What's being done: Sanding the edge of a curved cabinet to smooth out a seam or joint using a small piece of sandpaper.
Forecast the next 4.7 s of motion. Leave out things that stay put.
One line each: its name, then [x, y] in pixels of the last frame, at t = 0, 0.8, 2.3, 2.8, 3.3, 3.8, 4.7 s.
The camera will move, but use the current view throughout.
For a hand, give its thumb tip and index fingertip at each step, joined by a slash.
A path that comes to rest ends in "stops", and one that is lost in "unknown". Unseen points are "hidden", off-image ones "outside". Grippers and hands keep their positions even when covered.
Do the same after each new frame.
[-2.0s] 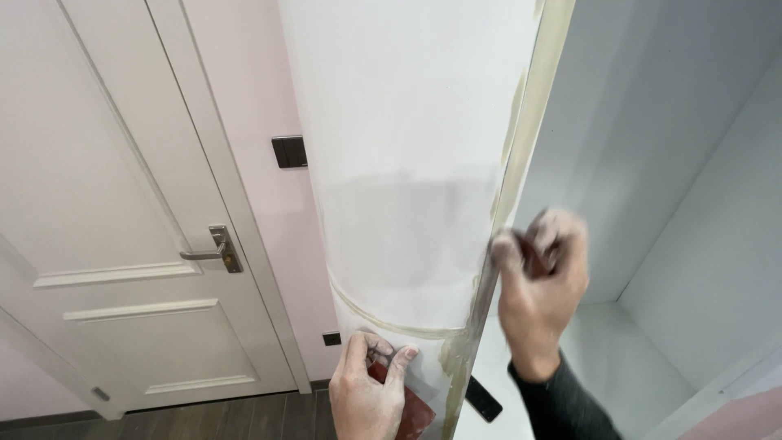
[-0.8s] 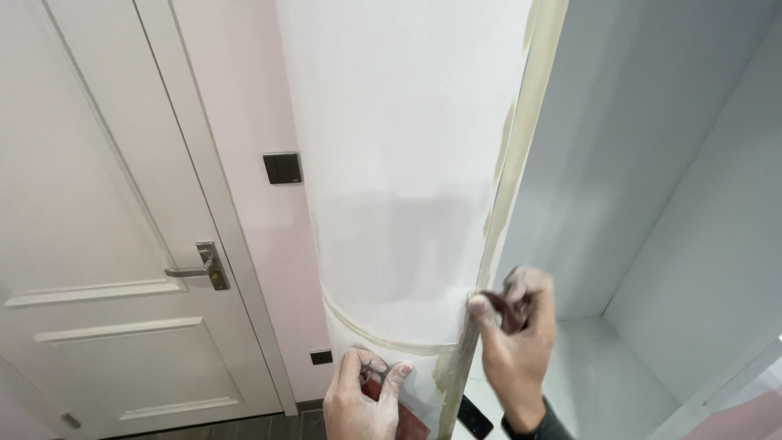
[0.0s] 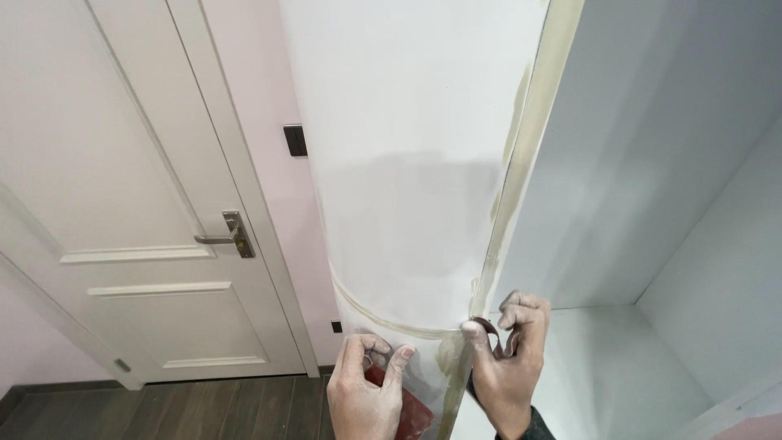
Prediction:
small folded sandpaper piece: [487, 332] [465, 369] outside outside outside outside outside
larger red sandpaper sheet: [411, 409] [376, 439] outside outside outside outside outside
left hand: [406, 346]/[385, 356] [381, 365]/[366, 372] outside/[427, 439] outside outside outside outside
right hand: [471, 307]/[503, 323] [458, 344]/[481, 353] outside/[447, 439] outside outside outside outside

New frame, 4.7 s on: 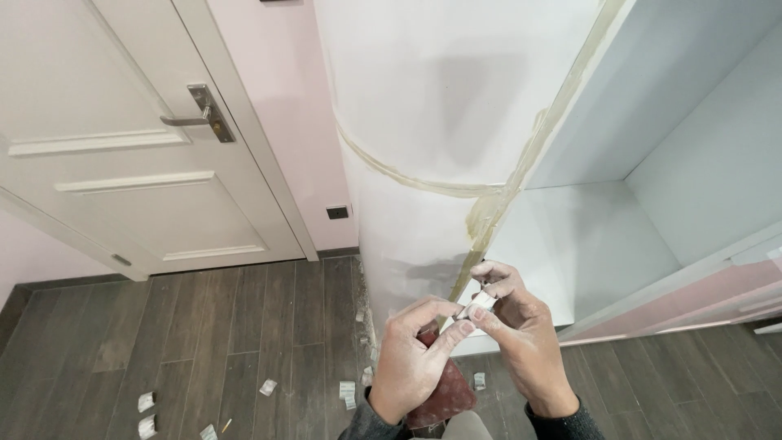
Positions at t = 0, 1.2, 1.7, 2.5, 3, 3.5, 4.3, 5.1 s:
small folded sandpaper piece: [480, 304] [547, 201] [556, 196] [541, 214] [561, 168] [530, 223] [555, 175] [587, 127]
larger red sandpaper sheet: [445, 391] [429, 324] [429, 301] [425, 280] [423, 279] [420, 280] stops
left hand: [471, 319]/[470, 319] [429, 257]/[429, 251] [425, 238]/[423, 229] [430, 221]/[357, 180] [430, 224]/[361, 180] stops
right hand: [472, 309]/[483, 310] [528, 181]/[538, 198] [525, 176]/[551, 189] [516, 183]/[537, 209] [534, 156]/[551, 181] [513, 195]/[531, 222] [523, 141]/[544, 172] [543, 105]/[571, 142]

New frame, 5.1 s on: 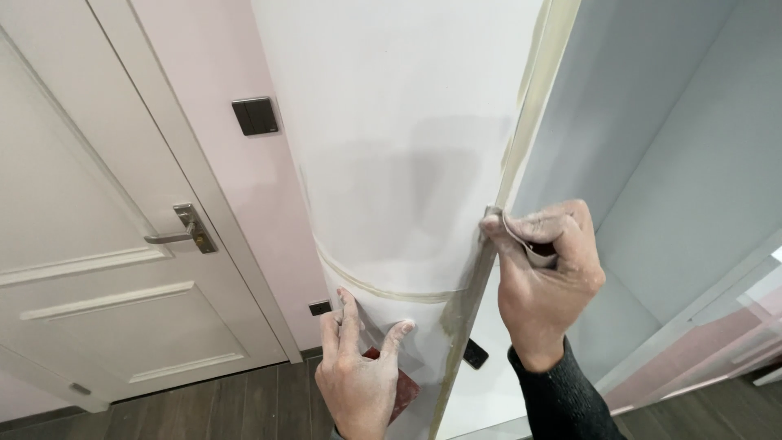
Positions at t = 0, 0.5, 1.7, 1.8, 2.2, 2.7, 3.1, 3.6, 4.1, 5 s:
small folded sandpaper piece: [523, 242] [488, 314] [505, 282] [506, 273] [497, 308] [511, 284] [523, 264] [500, 307] [517, 269] [500, 316]
right hand: [487, 227]/[513, 254] [468, 289]/[489, 312] [473, 261]/[496, 285] [475, 262]/[499, 288] [473, 283]/[494, 312] [481, 260]/[503, 287] [488, 244]/[510, 274] [476, 280]/[498, 307] [481, 250]/[504, 278] [477, 293]/[499, 321]

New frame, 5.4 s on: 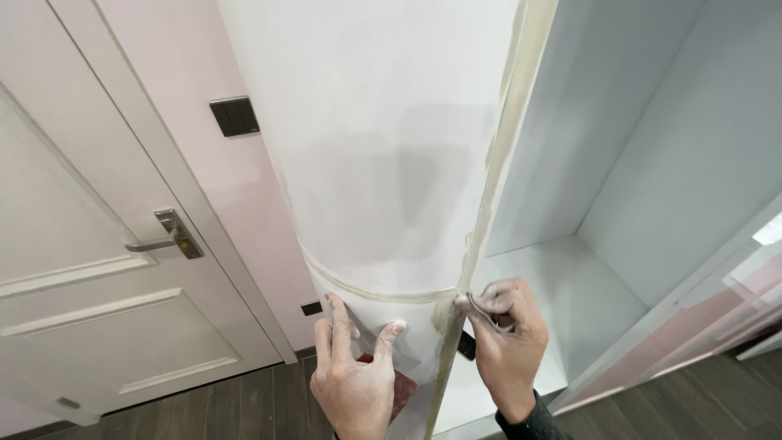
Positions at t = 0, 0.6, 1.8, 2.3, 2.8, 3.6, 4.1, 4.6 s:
small folded sandpaper piece: [489, 314] [486, 312] [493, 293] [504, 247] [478, 305] [486, 306] [496, 271] [484, 314]
right hand: [463, 291]/[488, 317] [469, 287]/[487, 312] [476, 266]/[491, 290] [483, 233]/[501, 261] [469, 276]/[482, 302] [472, 279]/[490, 308] [474, 255]/[494, 283] [473, 289]/[485, 313]

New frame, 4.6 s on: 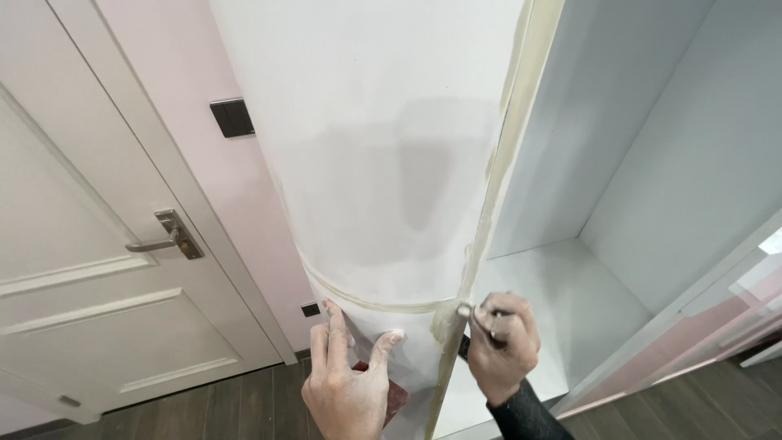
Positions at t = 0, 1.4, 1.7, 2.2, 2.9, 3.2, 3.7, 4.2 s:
small folded sandpaper piece: [483, 325] [532, 184] [507, 261] [532, 191] [507, 260] [499, 277] [487, 301] [486, 305]
larger red sandpaper sheet: [395, 396] [391, 384] [360, 366] [391, 389] [391, 395] [391, 396] [393, 396] [399, 397]
right hand: [472, 299]/[484, 325] [504, 167]/[527, 207] [491, 224]/[513, 264] [504, 169]/[532, 214] [479, 236]/[503, 267] [480, 254]/[501, 289] [474, 274]/[494, 305] [472, 283]/[490, 312]

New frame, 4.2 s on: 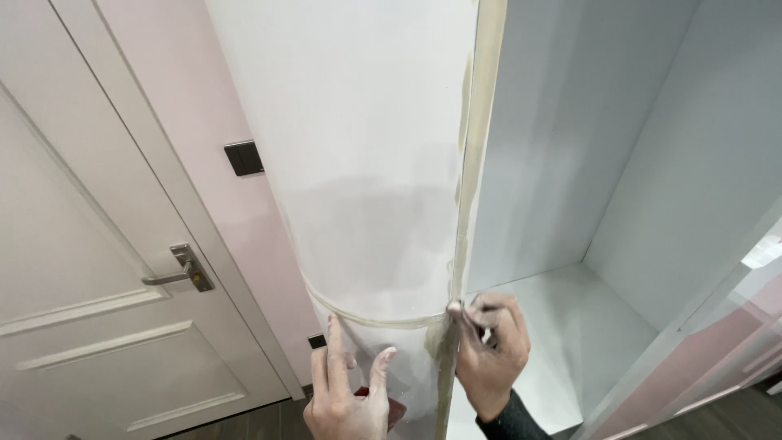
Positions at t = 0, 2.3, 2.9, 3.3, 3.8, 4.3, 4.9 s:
small folded sandpaper piece: [470, 320] hidden [529, 132] [515, 139] [509, 108] [493, 159] [484, 167]
larger red sandpaper sheet: [393, 411] [323, 279] [313, 370] [316, 326] hidden hidden [308, 318]
left hand: [396, 347]/[339, 322] [499, 180]/[464, 78] [440, 289]/[426, 244] [430, 272]/[422, 243] [389, 276]/[422, 247] [409, 269]/[419, 241] [414, 269]/[417, 242]

